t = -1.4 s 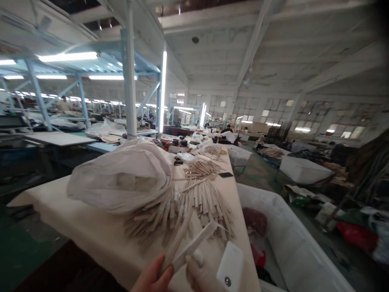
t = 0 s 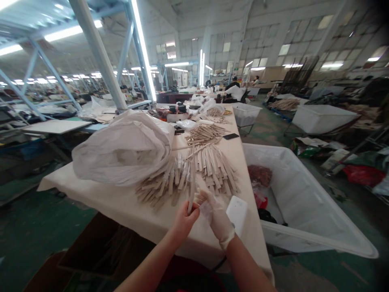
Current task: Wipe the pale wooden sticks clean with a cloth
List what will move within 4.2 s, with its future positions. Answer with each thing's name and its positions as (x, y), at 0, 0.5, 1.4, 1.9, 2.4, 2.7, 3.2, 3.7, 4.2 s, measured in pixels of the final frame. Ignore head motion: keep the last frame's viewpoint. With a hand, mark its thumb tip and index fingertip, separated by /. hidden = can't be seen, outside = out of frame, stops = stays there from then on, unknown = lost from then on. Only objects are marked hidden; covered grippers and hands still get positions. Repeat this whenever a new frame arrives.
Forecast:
pale flat stick: (192, 191) (198, 209) (201, 218) (211, 207) (203, 203) (204, 212) (172, 169) hidden hidden
pale flat stick: hidden hidden hidden hidden hidden hidden hidden (215, 170) (201, 194)
thin white wiping cloth: (205, 208) (223, 202) (218, 196) (211, 209) (217, 205) (220, 203) (235, 218) (244, 206) (237, 200)
left hand: (199, 208)/(196, 212) (186, 235)/(190, 230) (185, 236)/(183, 246) (191, 222)/(190, 227) (190, 216)/(190, 222) (190, 223)/(187, 234) (180, 174)/(181, 174) (221, 177)/(221, 180) (209, 199)/(207, 199)
right hand: (207, 197)/(199, 195) (223, 189)/(221, 195) (215, 199)/(216, 208) (198, 204)/(195, 210) unknown

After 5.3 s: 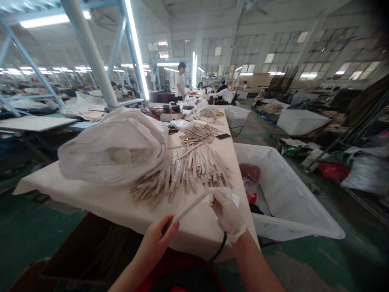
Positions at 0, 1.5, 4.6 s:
pale flat stick: (190, 207) (181, 220) hidden
bundle of pale flat sticks: (163, 180) (163, 180) (175, 188)
left hand: (177, 223)/(178, 223) (169, 231)/(169, 228) (172, 175)/(177, 185)
right hand: (215, 191)/(215, 194) (203, 205)/(202, 208) (175, 176)/(172, 184)

